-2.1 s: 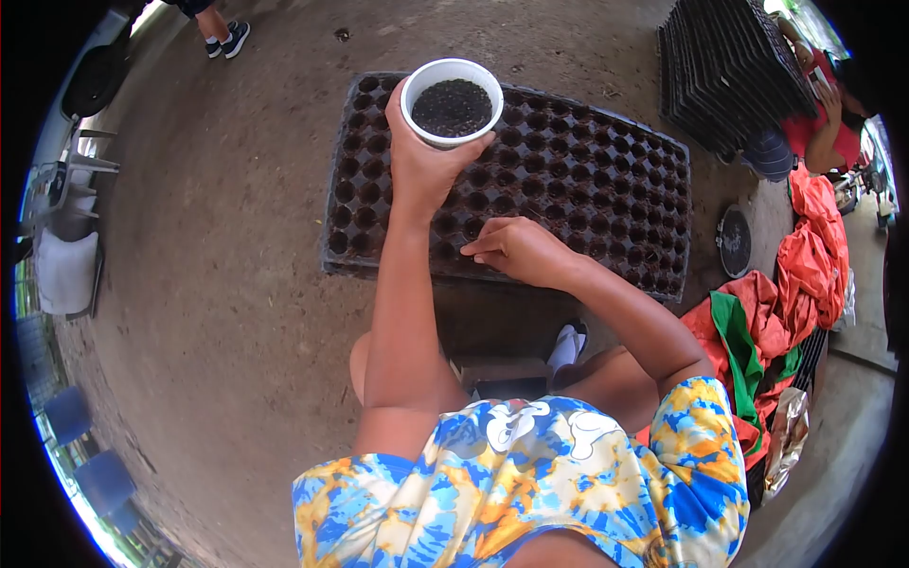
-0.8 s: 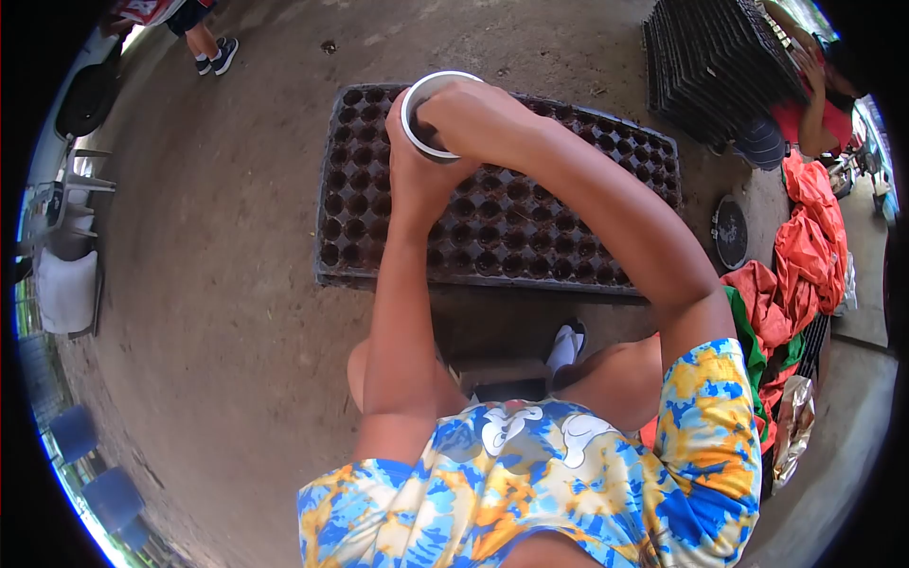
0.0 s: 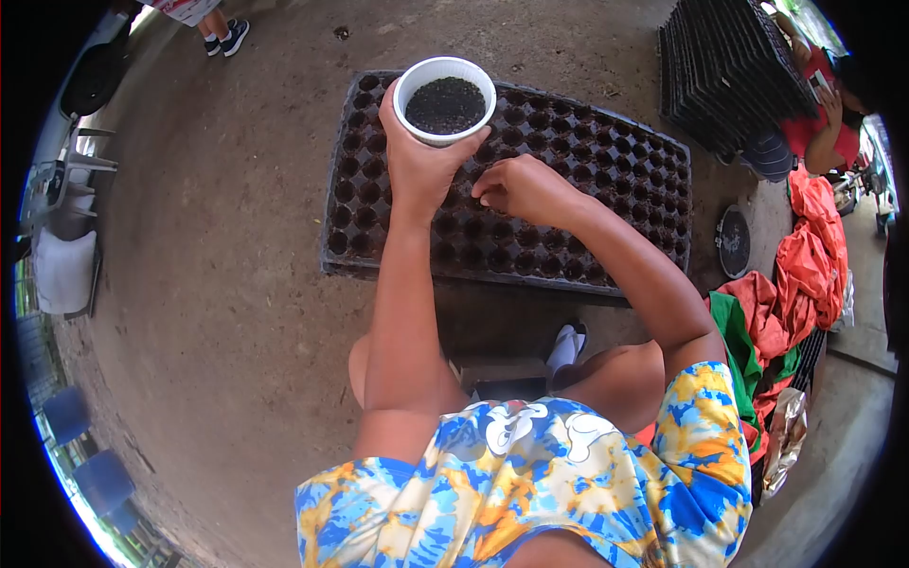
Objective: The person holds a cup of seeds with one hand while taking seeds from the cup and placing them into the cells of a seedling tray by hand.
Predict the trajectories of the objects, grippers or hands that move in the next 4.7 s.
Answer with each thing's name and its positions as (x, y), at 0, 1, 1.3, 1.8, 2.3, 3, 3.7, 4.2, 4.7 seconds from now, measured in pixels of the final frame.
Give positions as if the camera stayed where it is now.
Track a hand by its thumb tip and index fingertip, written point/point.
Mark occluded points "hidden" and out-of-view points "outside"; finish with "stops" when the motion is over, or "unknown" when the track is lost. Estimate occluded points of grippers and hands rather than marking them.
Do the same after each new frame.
right hand: (490, 200)/(479, 191) (487, 172)/(479, 164) (487, 167)/(480, 161) (449, 119)/(447, 119) (495, 123)/(489, 117) (494, 150)/(488, 144) (483, 79)/(472, 69) (462, 69)/(456, 61) (496, 98)/(487, 92)

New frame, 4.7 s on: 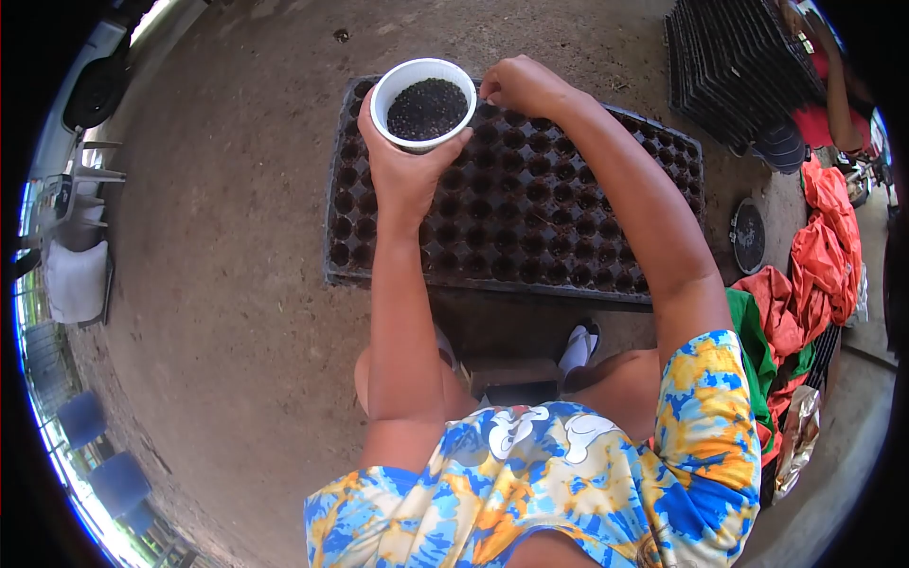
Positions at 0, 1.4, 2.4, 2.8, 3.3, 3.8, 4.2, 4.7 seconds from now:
white plastic cup of seeds: (423, 105) (420, 104) (422, 104) (405, 105) (421, 120) (397, 108) (396, 108) (415, 118)
left hand: (473, 135)/(387, 84) (469, 134)/(385, 84) (472, 133)/(386, 83) (452, 129)/(371, 88) (473, 143)/(397, 88) (444, 131)/(364, 90) (442, 130)/(361, 91) (468, 137)/(407, 88)
right hand: (494, 99)/(486, 92) (488, 83)/(483, 82) (478, 99)/(484, 96) (468, 80)/(467, 77) (426, 125)/(424, 120) (457, 79)/(455, 76) (460, 102)/(457, 99) (418, 126)/(413, 124)

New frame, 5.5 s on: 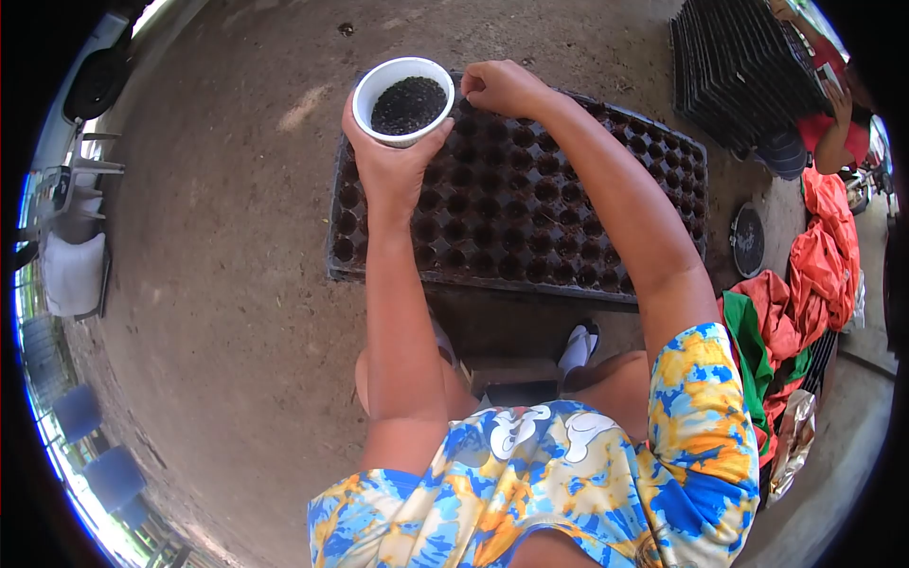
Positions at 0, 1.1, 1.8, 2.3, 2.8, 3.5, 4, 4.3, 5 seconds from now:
white plastic cup of seeds: (403, 102) (395, 103) (403, 102) (424, 106) (404, 106) (428, 106) (427, 109) (396, 101) (411, 98)
left hand: (453, 124)/(371, 85) (443, 123)/(363, 87) (452, 123)/(370, 85) (476, 133)/(399, 80) (452, 128)/(370, 87) (478, 134)/(396, 81) (480, 127)/(398, 78) (449, 119)/(362, 85) (461, 121)/(375, 83)
right hand: (471, 98)/(469, 92) (464, 106)/(461, 101) (472, 118)/(467, 115) (434, 108)/(430, 103) (456, 100)/(453, 96) (447, 97)/(438, 90) (429, 98)/(424, 89) (471, 142)/(465, 134) (462, 184)/(456, 179)

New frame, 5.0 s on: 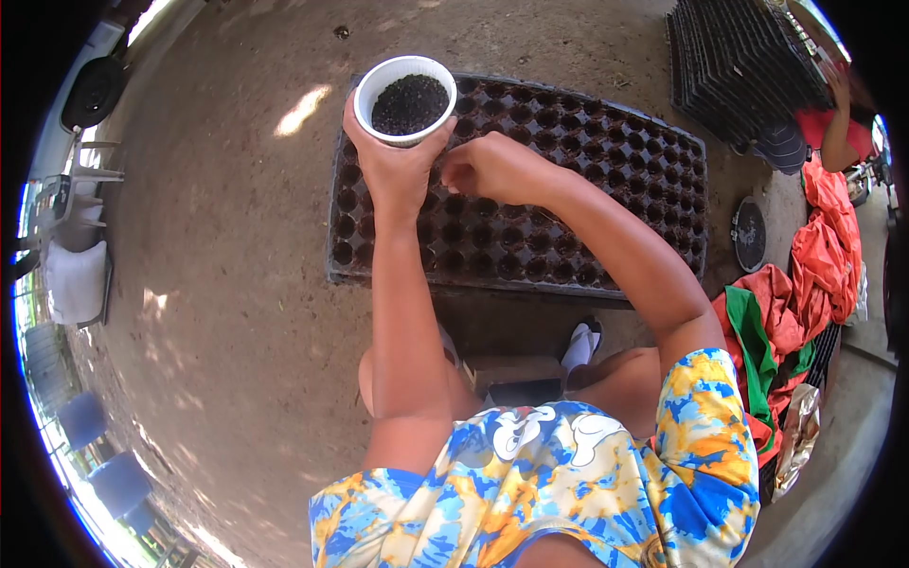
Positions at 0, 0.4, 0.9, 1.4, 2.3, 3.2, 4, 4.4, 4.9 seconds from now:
white plastic cup of seeds: (405, 101) (442, 112) (413, 100) (408, 99) (445, 108) (407, 99) (411, 99) (428, 101) (420, 109)
left hand: (456, 122)/(369, 86) (492, 142)/(415, 82) (469, 126)/(380, 80) (458, 122)/(372, 84) (500, 142)/(423, 73) (457, 118)/(371, 85) (463, 121)/(381, 82) (473, 129)/(392, 80) (469, 143)/(390, 85)
right hand: (459, 185)/(452, 180) (439, 121)/(434, 119) (440, 113)/(436, 107) (461, 205)/(452, 196) (454, 125)/(444, 126) (450, 196)/(450, 191) (464, 239)/(460, 232) (464, 134)/(457, 124) (447, 140)/(442, 135)

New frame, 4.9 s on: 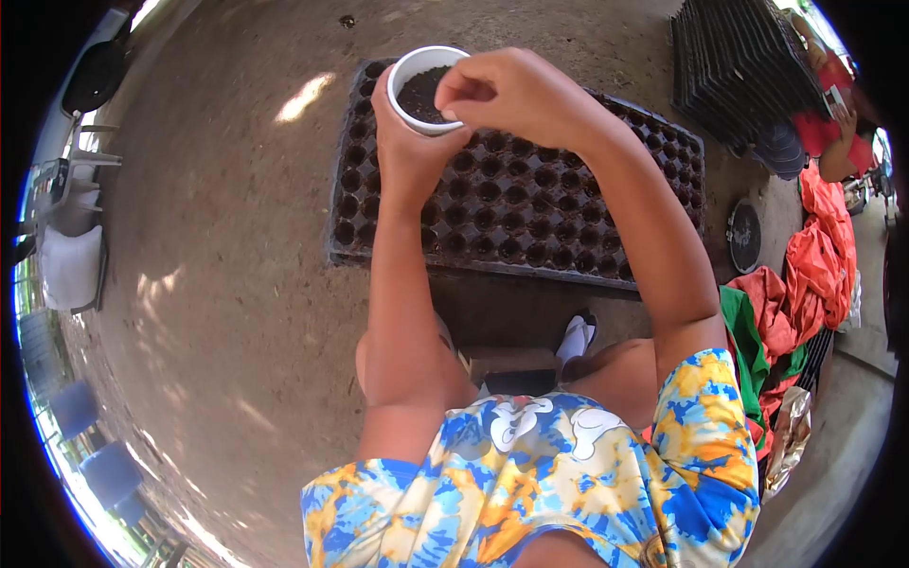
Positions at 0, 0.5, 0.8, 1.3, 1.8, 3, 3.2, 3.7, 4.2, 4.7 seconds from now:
white plastic cup of seeds: (430, 91) (420, 81) (400, 80) (404, 80) (391, 81) (383, 82) (385, 81) (386, 84) (387, 86) (377, 82)
left hand: (477, 125)/(402, 67) (465, 113)/(384, 62) (445, 105)/(369, 64) (452, 104)/(374, 61) (443, 106)/(357, 65) (430, 101)/(359, 66) (435, 102)/(358, 65) (439, 106)/(357, 65) (440, 106)/(360, 66) (422, 98)/(354, 69)
right hand: (457, 119)/(452, 116) (433, 237)/(430, 237) (419, 239)/(421, 232) (418, 254)/(422, 233) (428, 157)/(426, 154) (437, 210)/(424, 205) (436, 201)/(427, 196) (425, 90)/(424, 86) (406, 84)/(400, 76) (436, 179)/(425, 174)

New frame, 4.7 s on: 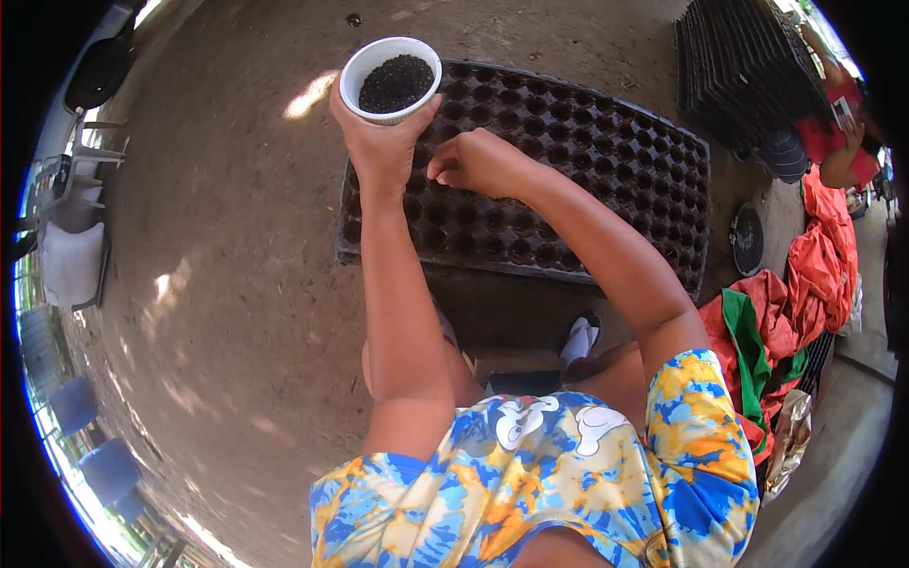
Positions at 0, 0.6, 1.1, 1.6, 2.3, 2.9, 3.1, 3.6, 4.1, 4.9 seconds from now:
white plastic cup of seeds: (391, 81) (396, 79) (396, 79) (419, 87) (384, 82) (390, 81) (391, 81) (415, 90) (390, 82) (404, 91)
left hand: (436, 98)/(368, 67) (442, 97)/(375, 63) (446, 98)/(366, 63) (474, 110)/(392, 57) (432, 94)/(357, 67) (437, 93)/(366, 66) (439, 97)/(360, 67) (466, 106)/(389, 62) (438, 99)/(359, 69) (452, 106)/(370, 65)
right hand: (447, 179)/(435, 174) (450, 151)/(440, 148) (453, 146)/(444, 144) (422, 93)/(419, 90) (455, 123)/(447, 120) (450, 116)/(443, 113) (459, 77)/(450, 74) (412, 86)/(408, 82) (454, 80)/(448, 78) (416, 85)/(405, 82)

